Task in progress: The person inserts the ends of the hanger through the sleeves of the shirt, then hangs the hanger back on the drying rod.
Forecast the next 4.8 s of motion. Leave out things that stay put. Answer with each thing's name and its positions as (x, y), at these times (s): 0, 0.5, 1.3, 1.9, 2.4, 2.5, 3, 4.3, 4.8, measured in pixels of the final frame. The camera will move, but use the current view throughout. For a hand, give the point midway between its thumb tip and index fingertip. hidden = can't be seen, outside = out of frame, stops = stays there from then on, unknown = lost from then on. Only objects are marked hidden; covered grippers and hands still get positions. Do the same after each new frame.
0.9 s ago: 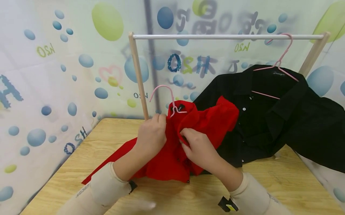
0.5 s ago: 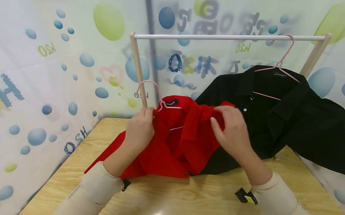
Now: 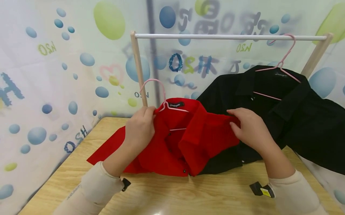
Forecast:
red shirt: (172, 139) (178, 145) (177, 143) (184, 138) (194, 139) (198, 138) (206, 130) (203, 109) (202, 116)
pink hanger: (165, 105) (185, 114) (186, 107) (198, 101) (211, 101) (215, 100) (228, 90) (221, 56) (214, 65)
left hand: (153, 113) (168, 119) (158, 114) (168, 106) (165, 106) (162, 105) (143, 93) (140, 91) (140, 91)
right hand: (223, 118) (204, 124) (212, 124) (224, 123) (234, 127) (237, 127) (247, 120) (240, 80) (235, 85)

